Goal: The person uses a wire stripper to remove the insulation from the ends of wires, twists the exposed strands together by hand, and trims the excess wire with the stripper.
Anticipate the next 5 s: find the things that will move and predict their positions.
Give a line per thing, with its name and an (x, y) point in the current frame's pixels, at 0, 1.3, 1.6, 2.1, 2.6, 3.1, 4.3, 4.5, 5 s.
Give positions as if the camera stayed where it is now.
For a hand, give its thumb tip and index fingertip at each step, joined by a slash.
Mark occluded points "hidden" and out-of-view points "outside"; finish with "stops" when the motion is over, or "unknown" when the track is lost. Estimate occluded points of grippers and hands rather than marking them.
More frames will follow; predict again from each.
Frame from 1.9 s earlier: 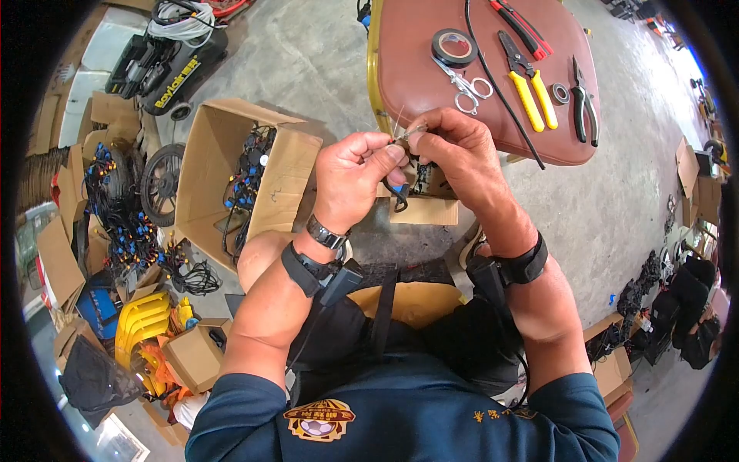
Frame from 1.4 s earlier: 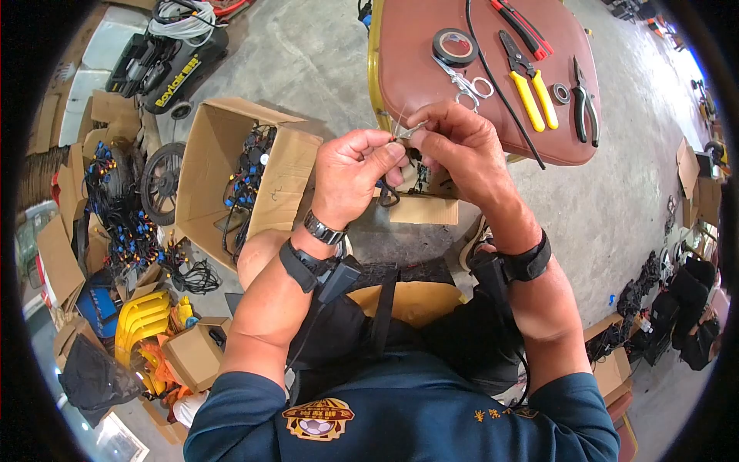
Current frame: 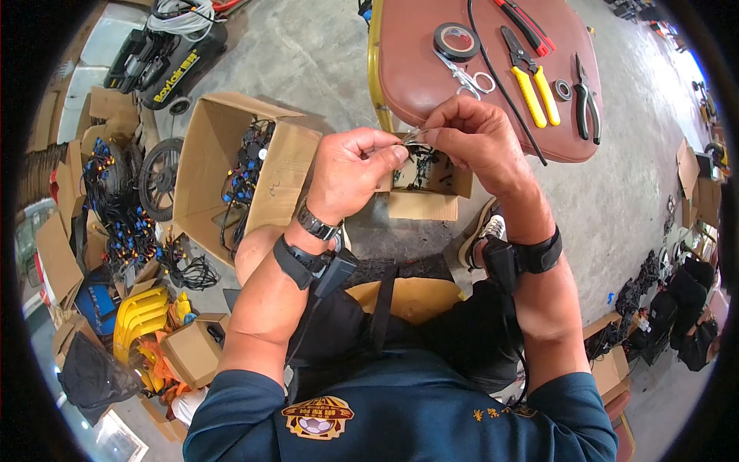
short black cable with blue connector and stripped wire ends: (400, 146) (398, 138) (401, 142) (384, 158) (395, 134) (403, 137) (389, 163) stops
left hand: (400, 150)/(402, 147) (400, 145)/(398, 142) (403, 151)/(400, 150) (392, 138)/(389, 133) (395, 143)/(390, 134) (402, 148)/(399, 141) (396, 141)/(398, 129) stops
right hand: (431, 135)/(429, 131) (424, 129)/(426, 126) (427, 132)/(427, 124) (417, 146)/(412, 122) (429, 130)/(424, 121) (432, 120)/(431, 122) (421, 139)/(418, 137) (413, 149)/(411, 141) (423, 137)/(420, 126)

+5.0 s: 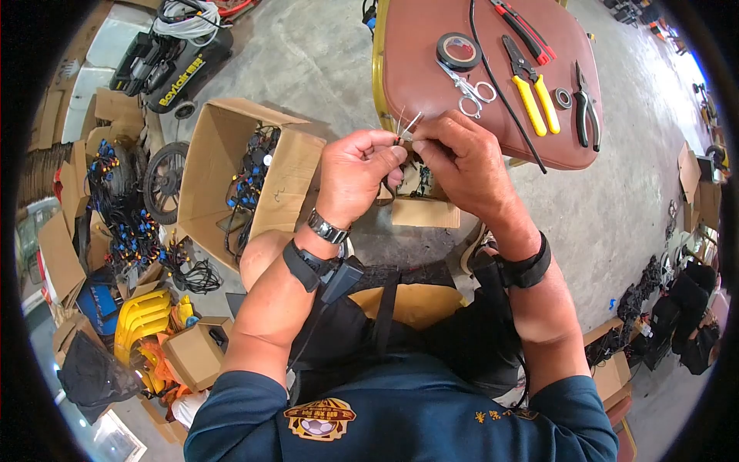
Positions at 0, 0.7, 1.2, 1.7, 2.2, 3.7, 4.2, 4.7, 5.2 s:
short black cable with blue connector and stripped wire ends: (388, 174) (389, 179) (393, 180) (386, 180) (393, 184) (388, 190) (385, 183) (389, 189) (388, 191)
left hand: (400, 151)/(399, 140) (396, 149)/(398, 140) (406, 161)/(407, 153) (396, 148)/(399, 142) (410, 165)/(411, 157) (406, 163)/(407, 155) (400, 152)/(402, 146) (405, 162)/(407, 155) (407, 165)/(409, 162)
right hand: (426, 146)/(423, 135) (424, 154)/(418, 144) (430, 140)/(428, 132) (424, 155)/(421, 149) (435, 140)/(434, 135) (436, 144)/(433, 137) (429, 163)/(428, 156) (438, 145)/(435, 139) (439, 147)/(436, 141)

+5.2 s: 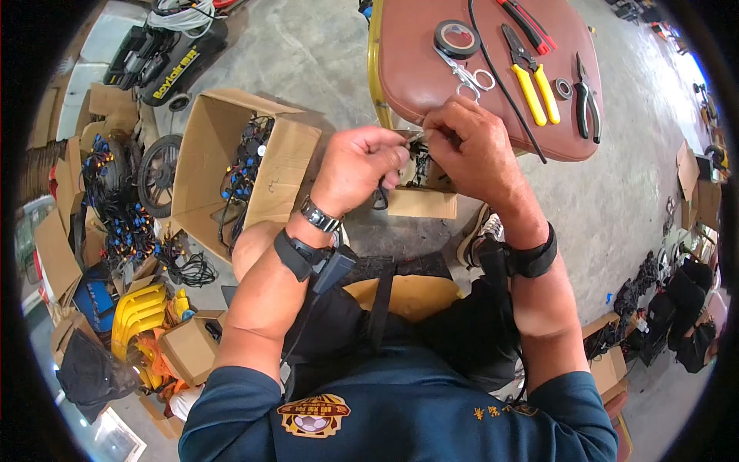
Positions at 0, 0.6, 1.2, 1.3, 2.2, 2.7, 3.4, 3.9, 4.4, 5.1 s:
left hand: (402, 153)/(405, 150) (396, 142)/(397, 135) (394, 140)/(396, 135) (395, 141)/(397, 135) (394, 143)/(396, 138) (395, 141)/(396, 135) (395, 142)/(397, 136) (394, 146)/(393, 140) (392, 145)/(392, 140) (400, 154)/(401, 147)
right hand: (436, 134)/(433, 128) (429, 150)/(427, 143) (431, 146)/(429, 138) (429, 150)/(425, 142) (429, 149)/(429, 142) (428, 149)/(428, 142) (435, 139)/(434, 131) (439, 158)/(435, 154) (436, 156)/(436, 149) (430, 140)/(425, 130)

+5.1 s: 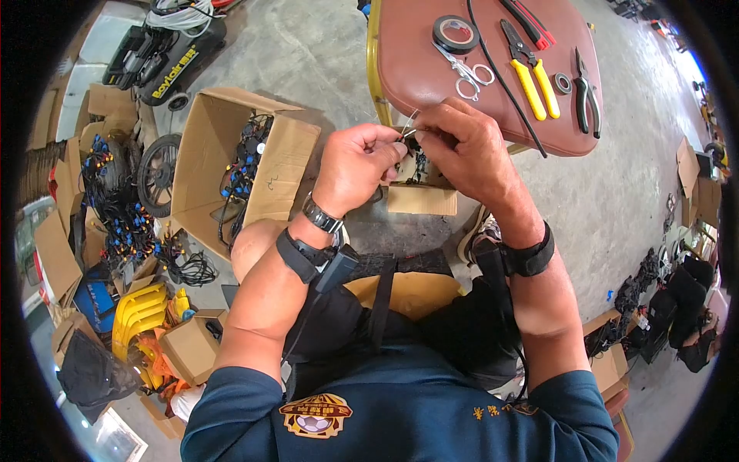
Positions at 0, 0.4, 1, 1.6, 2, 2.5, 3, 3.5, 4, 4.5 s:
short black cable with blue connector and stripped wire ends: (388, 165) (385, 170) (376, 165) (389, 152) (384, 152) (370, 140) (377, 126) (383, 128) (364, 113) (336, 107)
yellow-handled wire stripper: (529, 68) (529, 68) (529, 68) (529, 68) (529, 68) (529, 68) (529, 68) (528, 64) (560, 59) (397, 127)
black-handled needle-nose pliers: (585, 92) (585, 92) (585, 92) (585, 92) (585, 92) (592, 86) (585, 77) (585, 84) stops
left hand: (400, 150)/(401, 143) (400, 144)/(400, 139) (391, 133)/(392, 129) (386, 135)/(389, 132) (384, 134)/(386, 132) (379, 125)/(376, 123) (377, 130)/(373, 126) (381, 133)/(377, 131) (366, 118)/(361, 118) (338, 112)/(334, 112)
right hand: (430, 135)/(425, 125) (430, 133)/(428, 125) (429, 142)/(430, 137) (503, 89)/(502, 86) (540, 83)/(547, 76) (594, 101)/(607, 89) (586, 89)/(599, 77) (530, 88)/(549, 71) (583, 89)/(541, 52) (401, 146)/(390, 131)

